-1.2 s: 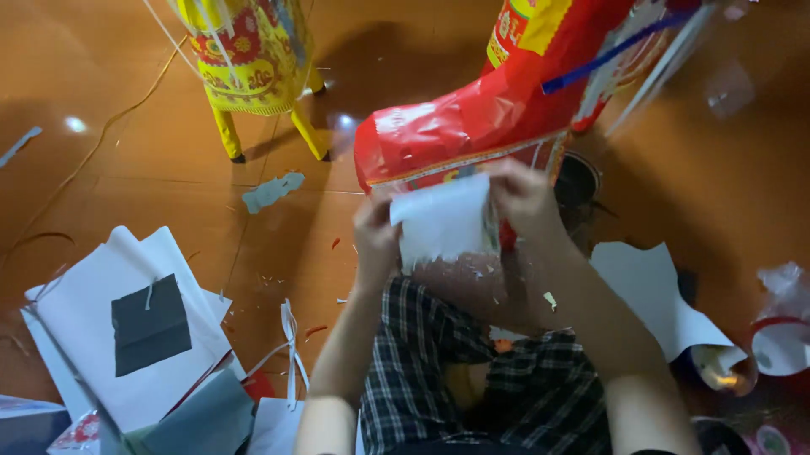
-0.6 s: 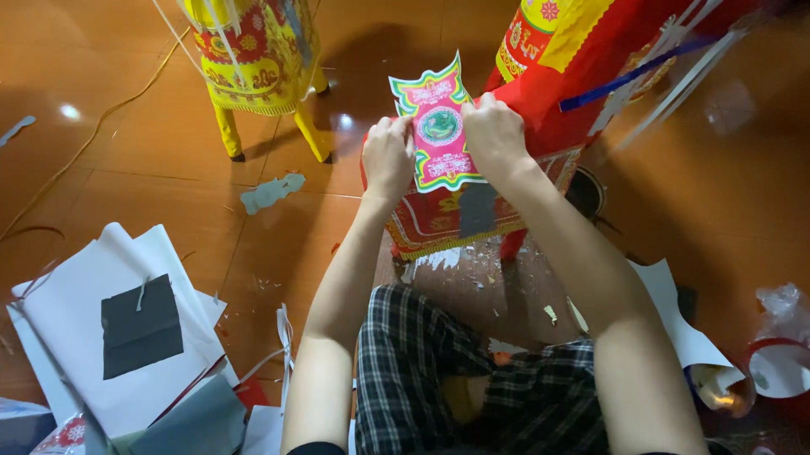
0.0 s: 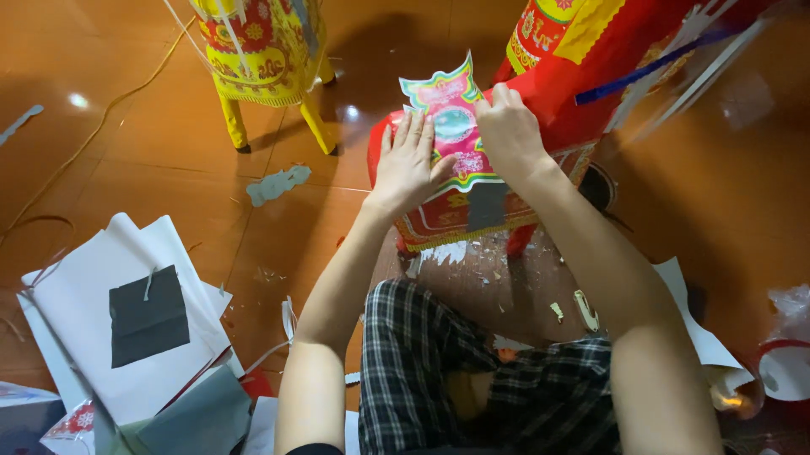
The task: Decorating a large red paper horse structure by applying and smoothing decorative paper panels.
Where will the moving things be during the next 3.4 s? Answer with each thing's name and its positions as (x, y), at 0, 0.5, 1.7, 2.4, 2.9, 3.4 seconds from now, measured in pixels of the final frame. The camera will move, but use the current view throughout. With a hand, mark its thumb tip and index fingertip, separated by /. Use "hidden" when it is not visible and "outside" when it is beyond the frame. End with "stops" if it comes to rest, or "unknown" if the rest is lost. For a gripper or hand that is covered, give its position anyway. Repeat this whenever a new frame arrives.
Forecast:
pink decorative paper panel: (452, 125) (445, 138) (445, 146) (357, 146) (385, 139) hidden
large red paper horse: (542, 124) (542, 124) (542, 124) (458, 183) (485, 179) (492, 156)
left hand: (455, 157)/(427, 116) (458, 186)/(425, 121) (393, 271)/(375, 249) (470, 305)/(456, 295) (471, 312)/(457, 291) (432, 264)/(421, 248)
right hand: (495, 124)/(488, 114) (398, 93)/(419, 115) (561, 257)/(560, 239) (511, 269)/(510, 249) (496, 245)/(506, 241) (505, 254)/(506, 240)

